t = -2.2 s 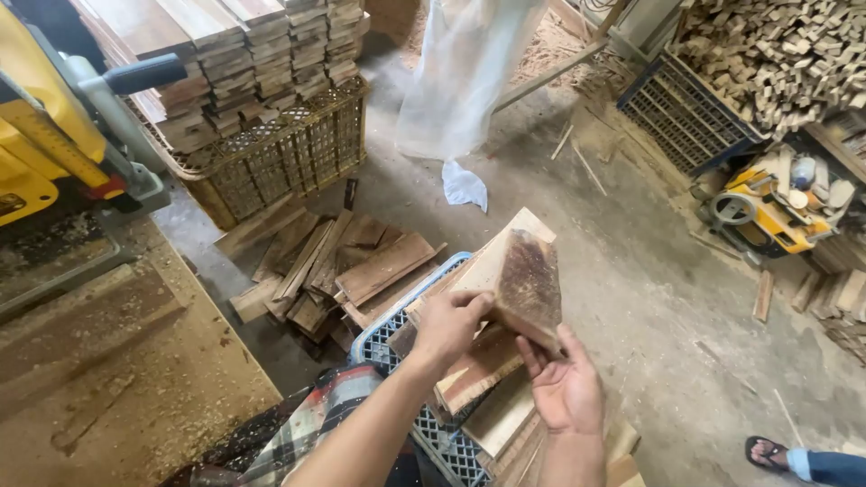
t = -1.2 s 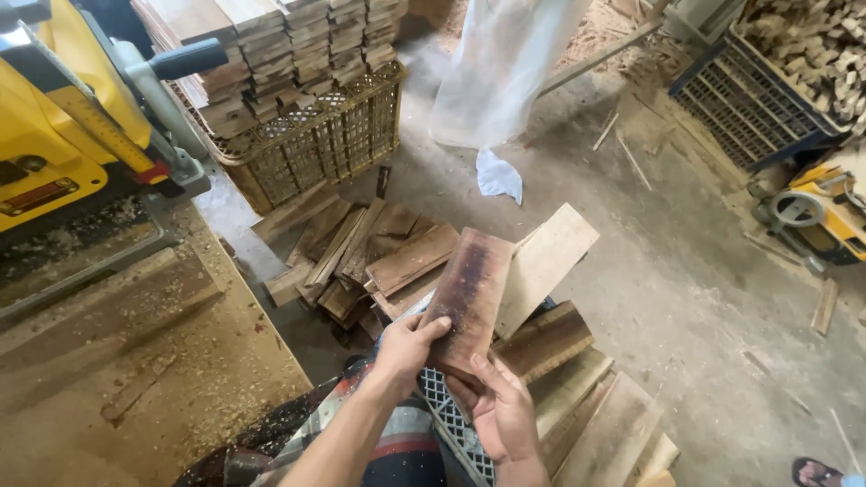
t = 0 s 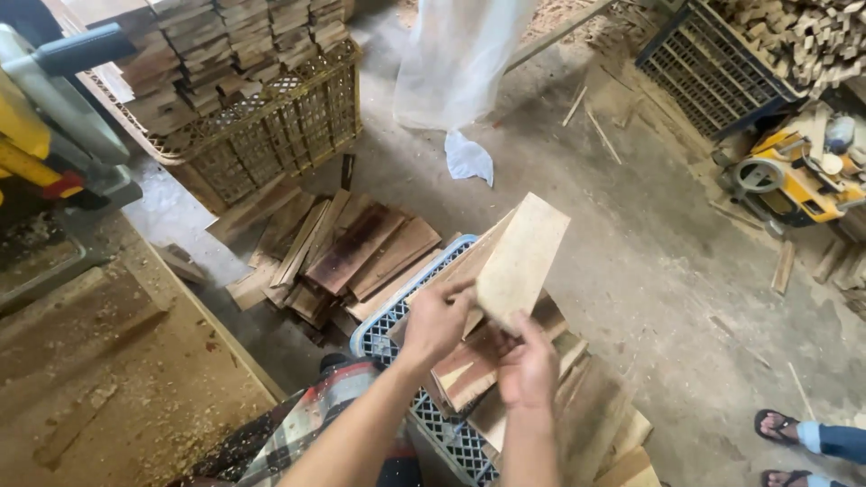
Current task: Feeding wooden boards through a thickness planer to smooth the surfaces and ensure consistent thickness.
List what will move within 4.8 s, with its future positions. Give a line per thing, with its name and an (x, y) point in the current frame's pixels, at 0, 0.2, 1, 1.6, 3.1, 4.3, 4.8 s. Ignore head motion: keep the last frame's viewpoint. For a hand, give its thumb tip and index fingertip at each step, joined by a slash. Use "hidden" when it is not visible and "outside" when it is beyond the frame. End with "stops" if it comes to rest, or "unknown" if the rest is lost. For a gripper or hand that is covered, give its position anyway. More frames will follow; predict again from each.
pale cream board: (521, 260) (537, 263) (502, 275) (535, 307) (492, 273) hidden hidden
golden tan board: (464, 266) (464, 266) (464, 266) (490, 261) (404, 289) outside outside
left hand: (476, 291)/(478, 282) (504, 262)/(501, 298) (465, 296)/(462, 279) (466, 340)/(448, 281) (396, 354)/(402, 338) (4, 470)/(8, 467) outside
right hand: (518, 315)/(510, 310) (565, 299)/(546, 287) (516, 328)/(513, 317) (525, 373)/(530, 365) (421, 353)/(422, 331) outside/(14, 421) outside/(26, 403)

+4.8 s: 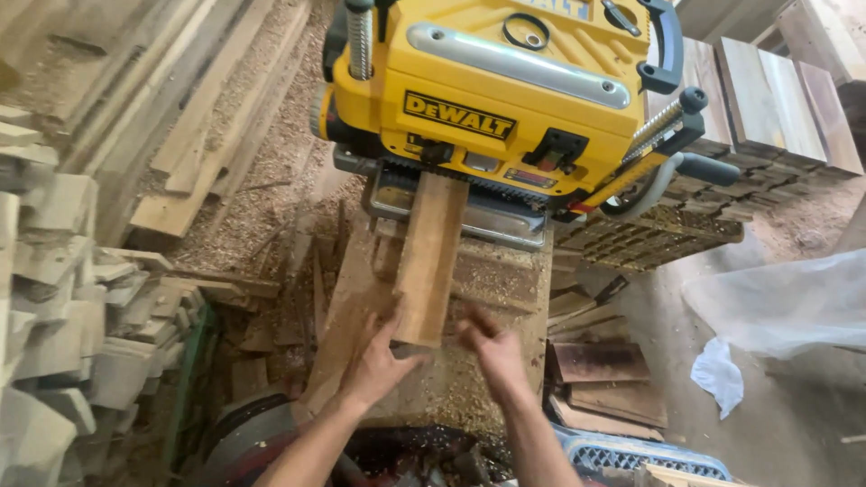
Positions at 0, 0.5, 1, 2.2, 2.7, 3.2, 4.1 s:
golden tan board: (429, 257) (438, 247) (443, 244) (435, 243) (439, 239) (435, 237) (428, 247)
planer handwheel with black crank handle: (663, 180) (663, 180) (665, 187) hidden (654, 183) (653, 177) (644, 183)
left hand: (433, 362)/(401, 294) (421, 313)/(443, 288) (403, 323)/(451, 279) (398, 303)/(440, 273) (401, 304)/(441, 274) (406, 316)/(439, 272) (399, 320)/(401, 288)
right hand: (460, 328)/(470, 305) (671, 219)/(707, 176) (686, 144)/(703, 125) unknown

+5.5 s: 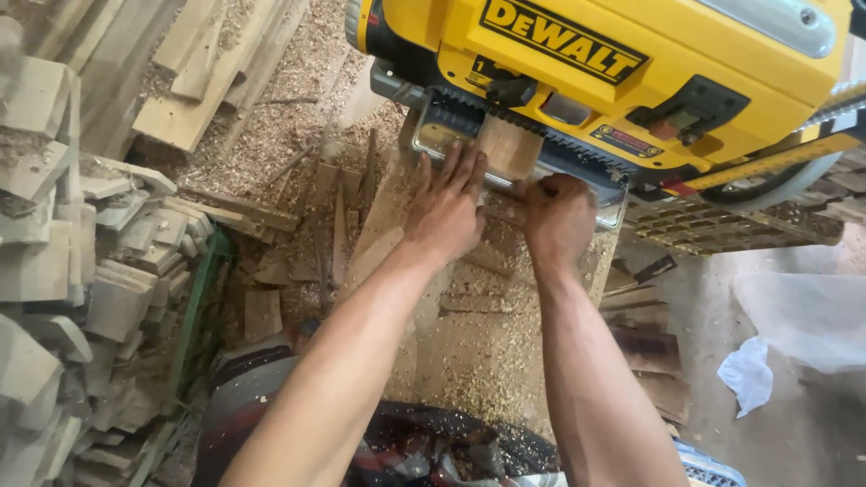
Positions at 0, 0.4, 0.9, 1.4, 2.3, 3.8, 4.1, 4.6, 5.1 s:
left hand: (482, 209)/(482, 155) (493, 206)/(490, 141) (485, 241)/(493, 174) (486, 248)/(490, 178) (473, 244)/(488, 177) outside outside outside outside
right hand: (521, 191)/(534, 189) (534, 177)/(543, 180) (518, 227)/(540, 183) (531, 243)/(541, 187) (526, 240)/(540, 186) outside outside outside outside

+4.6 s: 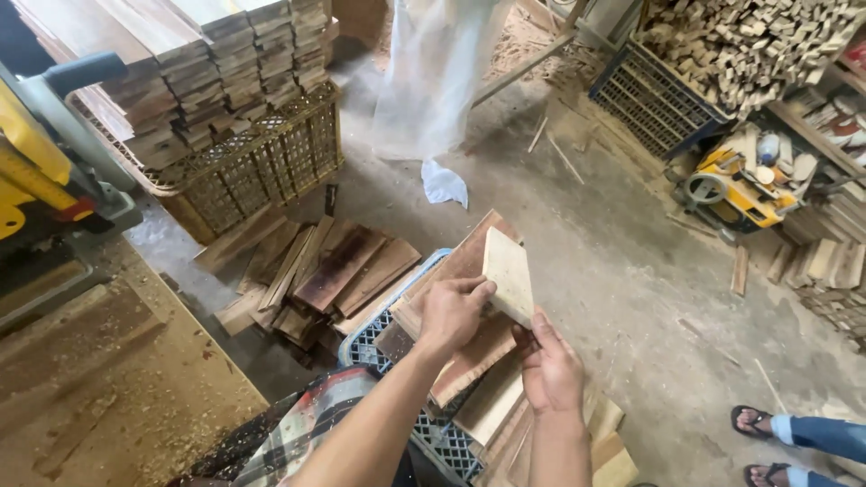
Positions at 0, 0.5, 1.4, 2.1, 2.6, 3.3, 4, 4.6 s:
pale cream board: (509, 275) (475, 289) outside outside outside outside outside outside
left hand: (494, 285)/(488, 282) (455, 305)/(455, 298) outside/(42, 480) (51, 432)/(17, 413) (52, 414)/(16, 395) (69, 399)/(41, 380) (19, 382)/(14, 361) outside
right hand: (536, 321)/(534, 308) (502, 335)/(503, 316) (109, 447)/(110, 402) (82, 412)/(56, 385) (77, 387)/(48, 365) (56, 389)/(30, 368) (25, 366)/(18, 339) (22, 327)/outside

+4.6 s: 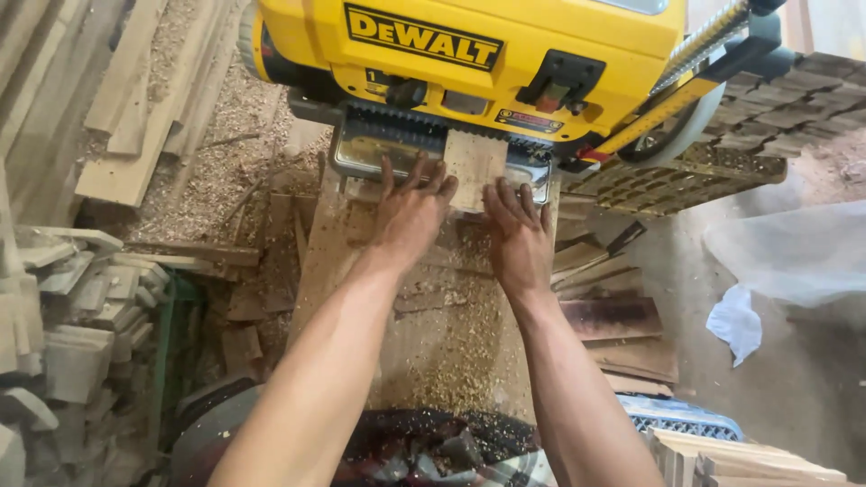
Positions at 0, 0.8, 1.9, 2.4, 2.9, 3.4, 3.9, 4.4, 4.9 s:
pale cream board: (474, 168) (474, 148) hidden hidden hidden hidden hidden hidden hidden
left hand: (450, 208)/(454, 185) (452, 220)/(443, 174) (436, 244)/(414, 176) (436, 244)/(413, 176) (437, 244)/(413, 178) (439, 245)/(413, 176) (452, 244)/(425, 182) outside/(715, 465) outside
right hand: (486, 215)/(484, 187) (496, 221)/(498, 182) (484, 248)/(499, 186) (485, 248)/(499, 187) (486, 248)/(499, 187) (486, 249)/(498, 189) (552, 323)/(567, 291) outside outside

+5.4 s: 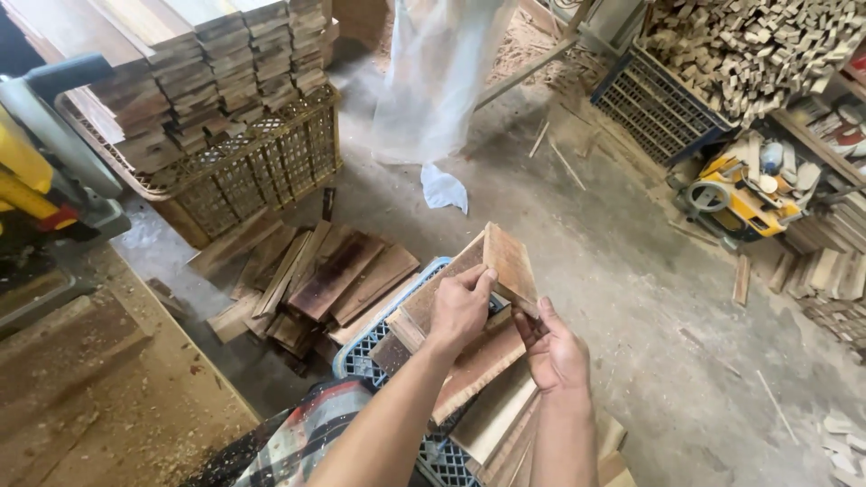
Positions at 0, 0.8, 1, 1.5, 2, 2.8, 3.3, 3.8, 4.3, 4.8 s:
reddish-brown board: (511, 269) (296, 277) (188, 312) (58, 355) (44, 351) (38, 343) (4, 345) (21, 342) (17, 337) (41, 333)
planer handwheel with black crank handle: (57, 111) (57, 111) (57, 111) (57, 111) (57, 111) (57, 111) (57, 129) (87, 138) (134, 152) (126, 140)
left hand: (501, 275)/(500, 266) (288, 350)/(282, 342) (205, 386)/(196, 384) (93, 433)/(86, 431) (88, 431)/(69, 436) (109, 417)/(95, 379) (72, 422)/(41, 365) (145, 400)/(32, 359) (150, 392)/(29, 357) (113, 390)/(76, 354)
right hand: (542, 299)/(532, 300) (345, 342)/(344, 313) (251, 370)/(250, 335) (127, 410)/(132, 377) (132, 396)/(135, 364) (122, 353)/(126, 330) (76, 107)/(24, 54) (86, 96)/(78, 91) (124, 153)/(107, 144) (81, 70)/(76, 62)

